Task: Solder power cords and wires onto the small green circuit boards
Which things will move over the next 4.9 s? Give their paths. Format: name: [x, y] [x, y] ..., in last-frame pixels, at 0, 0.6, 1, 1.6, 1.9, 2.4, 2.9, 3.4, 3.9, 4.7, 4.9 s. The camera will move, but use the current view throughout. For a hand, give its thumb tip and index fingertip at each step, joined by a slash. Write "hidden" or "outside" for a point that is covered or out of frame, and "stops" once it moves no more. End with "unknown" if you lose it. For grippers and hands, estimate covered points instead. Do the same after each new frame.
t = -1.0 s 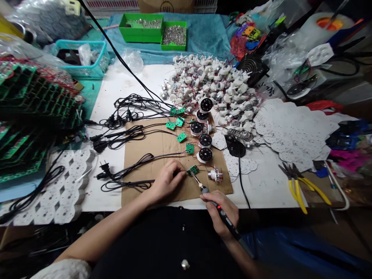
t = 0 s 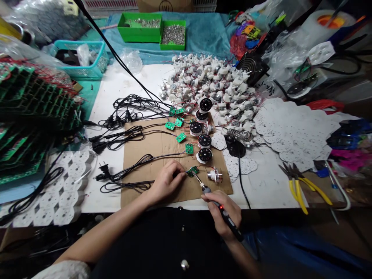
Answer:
soldering iron: [221, 208] [211, 203] [203, 195] [207, 201] [206, 200] [207, 199] [209, 195] [207, 197] [208, 193] stops
green circuit board with power cord and motor: [192, 171] [194, 178] [195, 181] [195, 183] [194, 184] [194, 184] [193, 183] stops
left hand: [184, 172]/[183, 175] [189, 179]/[185, 181] [192, 184]/[185, 184] stops
right hand: [211, 201]/[206, 197] [200, 194]/[205, 187] [193, 188]/[196, 180] [198, 189]/[197, 182] [199, 191]/[193, 184] [198, 190]/[193, 182] [198, 187]/[197, 179] [197, 188]/[193, 180] [195, 186]/[196, 178] stops

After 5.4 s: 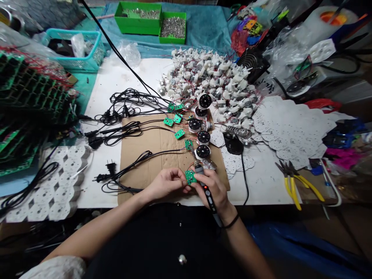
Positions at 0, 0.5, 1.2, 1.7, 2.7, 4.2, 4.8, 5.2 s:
soldering iron: [206, 189] [204, 191] [246, 198] [254, 179] [234, 207] [204, 190] [234, 214] [234, 219]
right hand: [195, 182]/[194, 175] [195, 183]/[192, 176] [230, 189]/[229, 178] [246, 166]/[243, 164] [221, 195]/[222, 187] [197, 179]/[197, 172] [222, 205]/[217, 198] [223, 209]/[217, 204]

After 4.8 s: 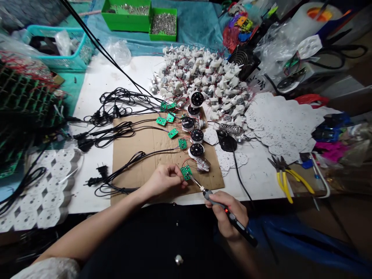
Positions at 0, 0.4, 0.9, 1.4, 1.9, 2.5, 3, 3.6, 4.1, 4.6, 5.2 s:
soldering iron: [227, 212] [227, 216] [225, 215] [219, 225] [217, 222] [212, 224] [259, 225] [223, 210] [227, 207] [225, 215] [219, 210]
right hand: [215, 204]/[210, 197] [216, 208]/[210, 202] [214, 206]/[208, 202] [209, 210]/[203, 207] [207, 208]/[202, 205] [203, 209]/[196, 206] [248, 223]/[252, 215] [212, 198]/[211, 191] [215, 194]/[216, 189] [213, 199]/[214, 194] [209, 192]/[208, 190]

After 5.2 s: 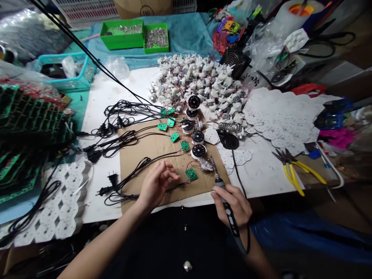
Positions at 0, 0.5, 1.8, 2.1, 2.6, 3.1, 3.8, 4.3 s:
soldering iron: [227, 207] [223, 204] [205, 191] [204, 191] [221, 182] [212, 175] [201, 166] [282, 172]
green circuit board with power cord and motor: [191, 174] [191, 174] [190, 174] [189, 174] [188, 172] [185, 189] [169, 157] [170, 156]
left hand: [167, 162]/[170, 167] [179, 176]/[173, 170] [188, 180]/[184, 184] [187, 181]/[183, 184] [177, 182]/[175, 178] [143, 195]/[139, 198] [136, 145]/[137, 142] [140, 154]/[136, 135]
right hand: [215, 191]/[214, 188] [212, 188]/[211, 187] [198, 179]/[194, 172] [196, 179]/[194, 172] [209, 174]/[212, 169] [201, 169]/[206, 162] [198, 162]/[194, 154] [269, 157]/[260, 152]

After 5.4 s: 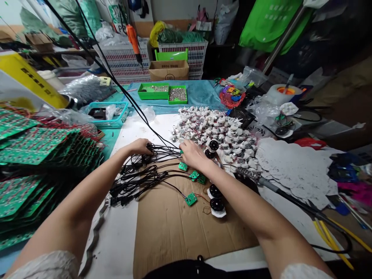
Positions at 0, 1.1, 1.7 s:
bunch of power cords with boards and motors: [163, 161] [155, 172] [156, 176]
left hand: [151, 154]/[150, 152] [150, 190]/[156, 161] [146, 184]/[153, 169]
right hand: [184, 152]/[182, 151] [162, 170]/[161, 164] [164, 179]/[165, 169]

